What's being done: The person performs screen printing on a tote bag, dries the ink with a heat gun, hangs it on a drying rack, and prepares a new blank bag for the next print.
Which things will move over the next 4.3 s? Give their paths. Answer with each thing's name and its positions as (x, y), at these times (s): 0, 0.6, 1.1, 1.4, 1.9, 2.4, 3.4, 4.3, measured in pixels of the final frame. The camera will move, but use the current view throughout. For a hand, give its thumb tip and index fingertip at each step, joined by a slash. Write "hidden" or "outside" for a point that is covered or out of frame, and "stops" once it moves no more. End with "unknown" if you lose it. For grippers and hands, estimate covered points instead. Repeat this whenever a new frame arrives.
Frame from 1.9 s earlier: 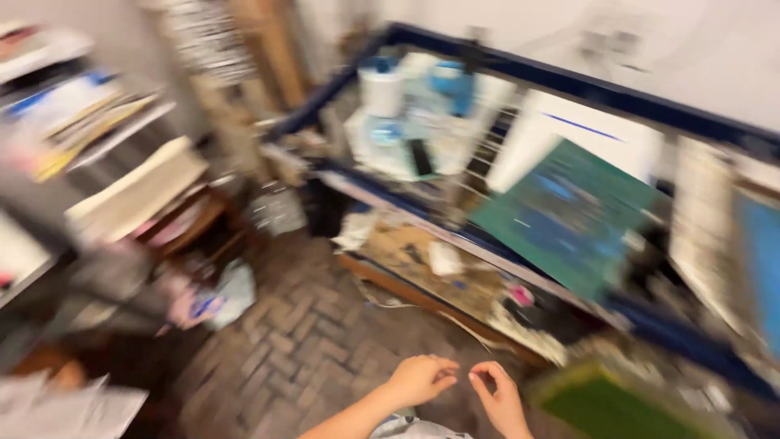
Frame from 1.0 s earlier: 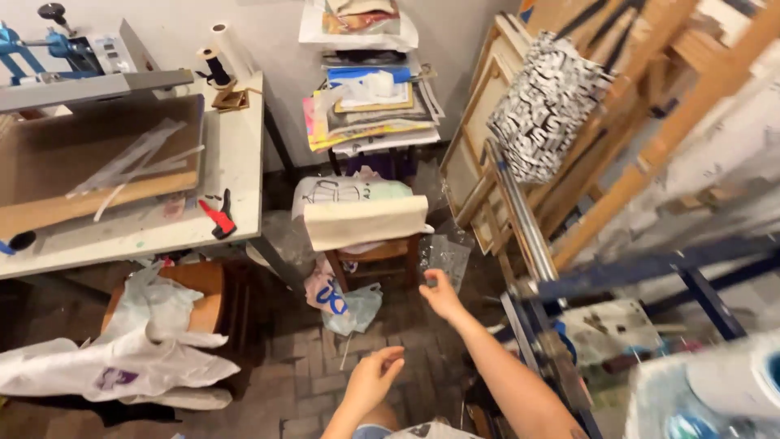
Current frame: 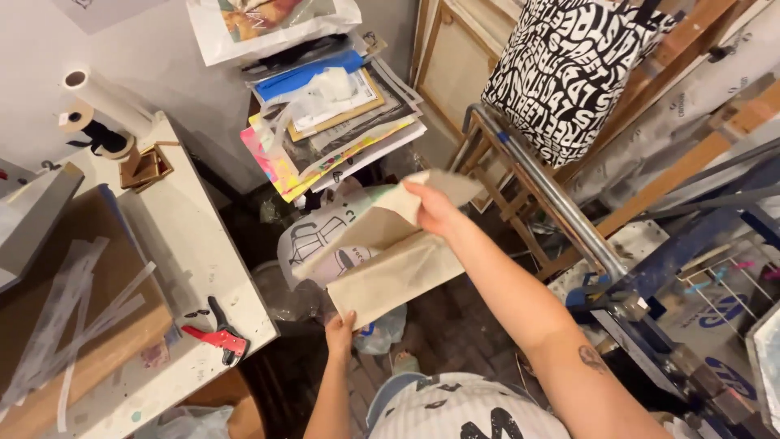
blank cream canvas tote bag: (384, 222) (510, 312) outside outside outside outside outside outside
left hand: (355, 307)/(356, 308) (648, 427)/(621, 395) outside outside outside outside outside outside
right hand: (404, 186)/(393, 189) (567, 366)/(573, 368) outside outside outside outside outside outside

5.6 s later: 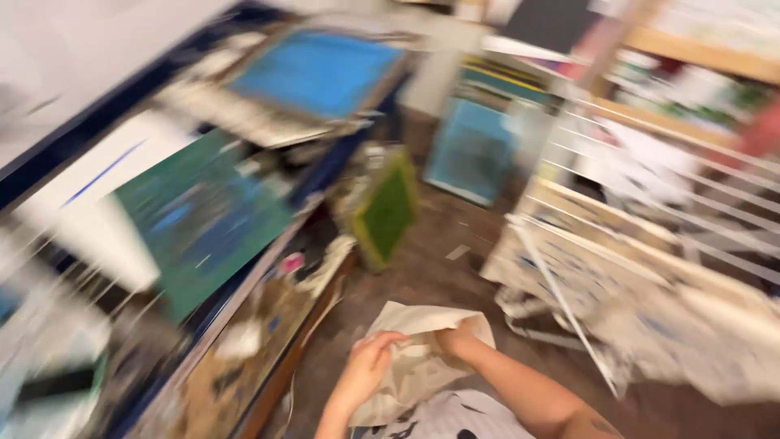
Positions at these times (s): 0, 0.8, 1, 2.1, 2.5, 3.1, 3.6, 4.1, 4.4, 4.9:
blank cream canvas tote bag: (414, 360) outside outside outside outside outside outside outside outside outside
left hand: (388, 350)/(406, 341) (510, 400)/(516, 409) outside outside outside outside outside outside outside outside
right hand: (430, 348)/(433, 325) outside outside outside outside outside outside outside outside outside

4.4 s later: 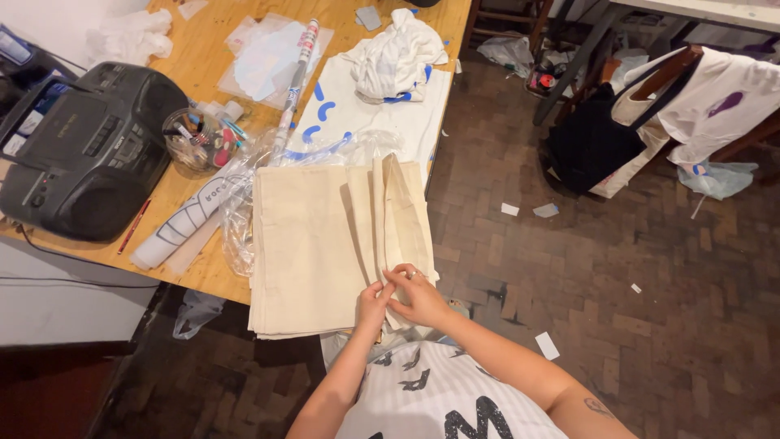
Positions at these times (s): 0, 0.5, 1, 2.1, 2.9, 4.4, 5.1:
blank cream canvas tote bag: (335, 349) (338, 349) (341, 352) (480, 277) (694, 217) hidden outside
bunch of blank cream tote bags: (366, 246) (366, 248) (366, 249) (701, 312) outside outside outside
left hand: (392, 282)/(394, 281) (381, 280)/(389, 281) (409, 309)/(398, 289) (541, 319)/(533, 320) (692, 201)/(688, 184) unknown
right hand: (389, 304)/(382, 272) (412, 278)/(425, 250) (383, 295)/(401, 251) outside outside outside outside

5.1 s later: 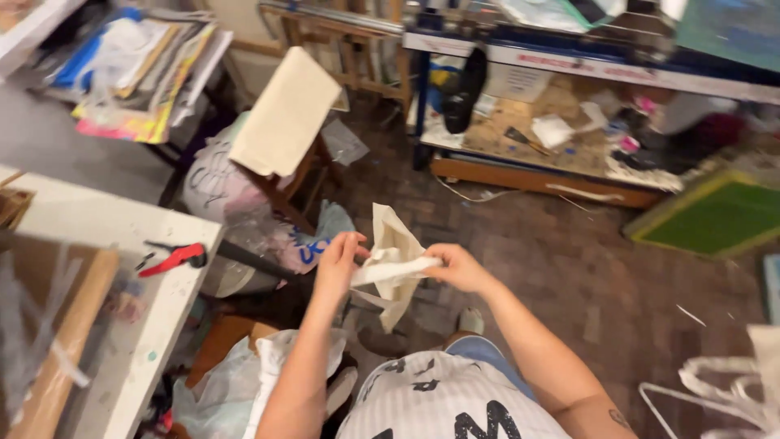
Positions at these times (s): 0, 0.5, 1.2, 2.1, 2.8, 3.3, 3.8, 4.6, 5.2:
blank cream canvas tote bag: (394, 266) (568, 279) (716, 267) (739, 116) (663, 131) (603, 134) (603, 158) (665, 129) (667, 209)
green ink-stained mat: (734, 34) (734, 34) (734, 34) (734, 34) (734, 34) (745, 21) outside (681, 309) (722, 380)
left hand: (357, 238)/(364, 242) (563, 315)/(581, 303) (648, 191)/(644, 188) (626, 148)/(650, 124) (629, 105)/(657, 101) (580, 120)/(601, 119) (587, 133)/(608, 129) (645, 151)/(692, 137) (638, 240)/(686, 223)
right hand: (421, 275)/(421, 264) (600, 254)/(601, 229) outside outside outside/(774, 154) (751, 42)/(779, 65) outside outside outside

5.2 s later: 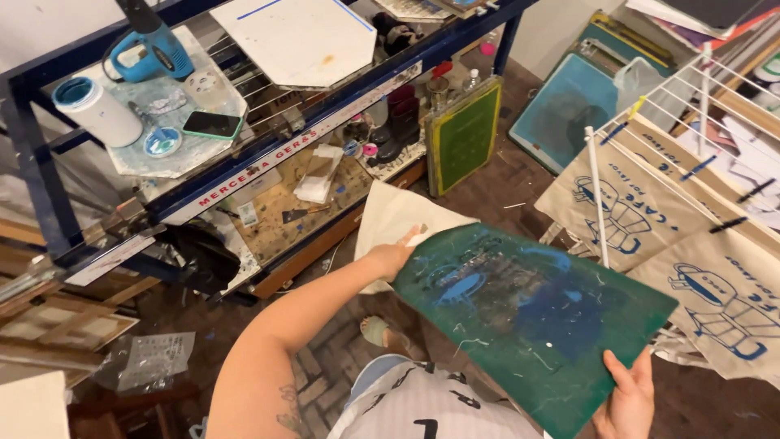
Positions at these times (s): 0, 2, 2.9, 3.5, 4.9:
blank cream canvas tote bag: (400, 226) (439, 61) (350, 57) (316, 37) (298, 45)
green ink-stained mat: (534, 315) (525, 191) (407, 149) (370, 88) (337, 87)
left hand: (406, 264)/(419, 222) (322, 95)/(274, 82) (277, 62)/(280, 62) (266, 57)/(267, 63) (260, 61)/(256, 72)
right hand: (609, 349)/(634, 322) (507, 201)/(497, 191) (386, 164)/(383, 153) (357, 106)/(354, 110) (350, 32)/(351, 40)

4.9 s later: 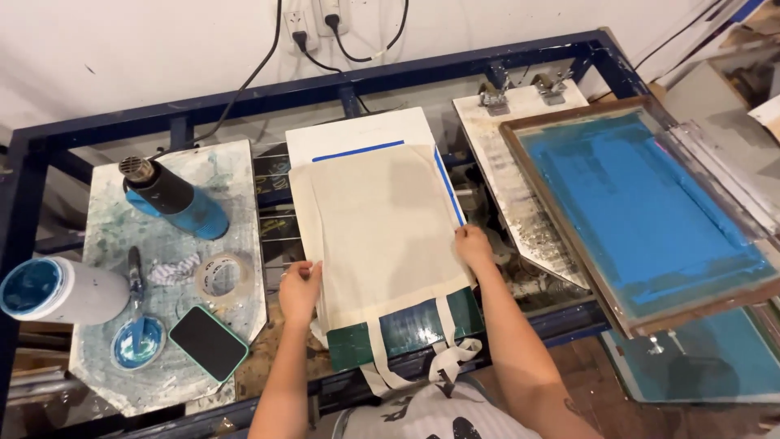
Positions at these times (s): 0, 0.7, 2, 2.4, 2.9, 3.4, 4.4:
left hand: (320, 265)/(311, 269) (299, 280)/(300, 283) (308, 281)/(310, 285) (308, 281)/(309, 285) (311, 278)/(310, 285) (309, 278)/(311, 283) (314, 287)/(310, 265)
right hand: (455, 233)/(453, 236) (463, 239)/(462, 242) (439, 176)/(446, 183) (441, 172)/(447, 178) (441, 173)/(446, 177) (408, 182)/(400, 171) (349, 186)/(363, 163)

